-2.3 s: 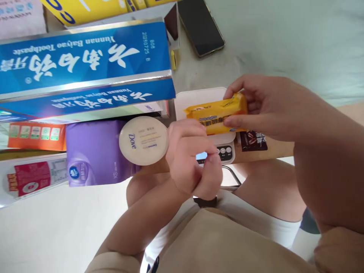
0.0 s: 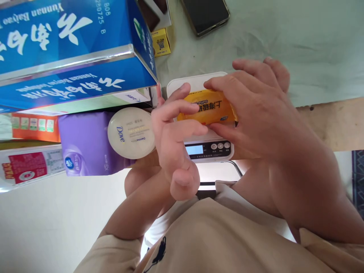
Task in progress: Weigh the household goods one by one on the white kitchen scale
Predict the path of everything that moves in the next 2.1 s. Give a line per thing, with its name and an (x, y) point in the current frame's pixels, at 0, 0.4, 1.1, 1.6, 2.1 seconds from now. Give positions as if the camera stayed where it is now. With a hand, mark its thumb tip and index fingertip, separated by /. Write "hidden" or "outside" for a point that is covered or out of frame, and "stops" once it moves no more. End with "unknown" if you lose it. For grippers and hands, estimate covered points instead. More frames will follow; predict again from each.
yellow soap packet: (207, 108) (207, 108) (207, 108) (232, 82) (299, 102)
left hand: (179, 180)/(206, 137) (183, 179)/(207, 135) (177, 180)/(203, 130) (184, 176)/(208, 138) (237, 166)/(244, 139)
right hand: (214, 119)/(204, 86) (210, 122)/(205, 94) (209, 121)/(204, 95) (229, 111)/(232, 73) (279, 117)/(309, 86)

